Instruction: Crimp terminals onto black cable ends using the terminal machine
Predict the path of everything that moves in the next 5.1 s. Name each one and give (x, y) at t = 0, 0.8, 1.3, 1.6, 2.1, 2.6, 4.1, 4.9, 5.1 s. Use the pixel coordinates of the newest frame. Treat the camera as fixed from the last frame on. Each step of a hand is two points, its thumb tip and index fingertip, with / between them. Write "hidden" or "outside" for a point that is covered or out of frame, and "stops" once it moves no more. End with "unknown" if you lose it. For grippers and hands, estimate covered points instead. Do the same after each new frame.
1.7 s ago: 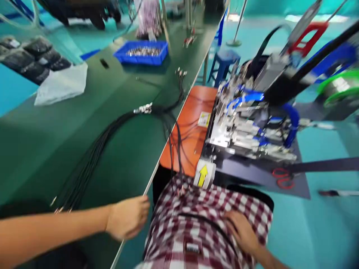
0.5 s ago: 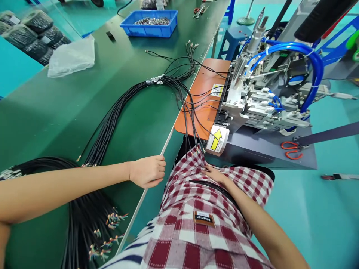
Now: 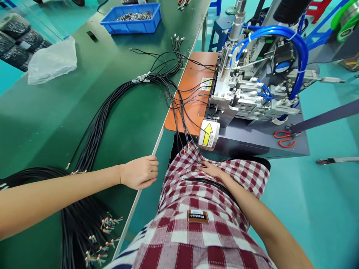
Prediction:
black cable with stripped colored wire ends: hidden hidden (204, 130) (212, 116) (220, 115) (217, 116) stops
left hand: (156, 179)/(150, 181) (158, 182)/(153, 184) (203, 128)/(204, 130) (205, 116)/(210, 118) (219, 113)/(224, 111) (220, 111)/(222, 113) (219, 114)/(216, 118) stops
right hand: (197, 168)/(198, 164) (201, 167)/(200, 164) (234, 152)/(227, 150) (228, 124)/(224, 123) (226, 113)/(222, 120) (220, 118)/(218, 122) (221, 115)/(220, 120) (219, 117)/(221, 121) (219, 118)/(220, 122)

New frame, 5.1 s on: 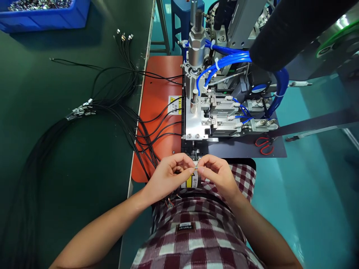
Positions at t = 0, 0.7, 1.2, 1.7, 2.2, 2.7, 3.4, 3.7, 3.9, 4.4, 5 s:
black cable with stripped colored wire ends: (196, 167) (196, 177) (197, 169) (195, 167) (195, 166) (196, 166) (195, 165) (198, 161) (200, 155) (198, 151) (198, 151)
left hand: (199, 169)/(195, 170) (197, 179)/(196, 181) (199, 171)/(194, 172) (200, 169)/(194, 170) (199, 167)/(193, 170) (197, 167)/(195, 170) (197, 166)/(194, 170) (192, 163)/(195, 163) (190, 158)/(197, 156) (187, 155)/(194, 151) (188, 154)/(195, 150)
right hand: (197, 168)/(199, 171) (198, 175)/(198, 176) (202, 164)/(199, 167) (196, 167)/(198, 169) (196, 166)/(197, 167) (197, 165)/(200, 170) (196, 165)/(197, 169) (204, 159)/(206, 164) (204, 153)/(205, 158) (200, 148)/(201, 154) (199, 148)/(201, 153)

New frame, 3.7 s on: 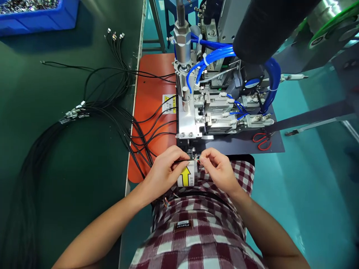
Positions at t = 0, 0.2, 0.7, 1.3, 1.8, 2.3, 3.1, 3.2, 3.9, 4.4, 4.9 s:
black cable with stripped colored wire ends: (193, 159) (195, 154) (193, 149) stops
left hand: (187, 161)/(190, 161) (185, 157)/(192, 155) (183, 154)/(190, 149) (183, 153)/(191, 148) (183, 153)/(190, 148) (184, 152)/(191, 148) (184, 153)/(190, 148) stops
right hand: (199, 157)/(201, 162) (199, 151)/(201, 156) (195, 147)/(197, 152) (195, 146)/(197, 151) (195, 146)/(197, 151) (195, 146)/(197, 152) (196, 147)/(198, 152) (196, 147)/(198, 152) (197, 148)/(198, 151) (195, 147)/(196, 152) (195, 152)/(196, 155)

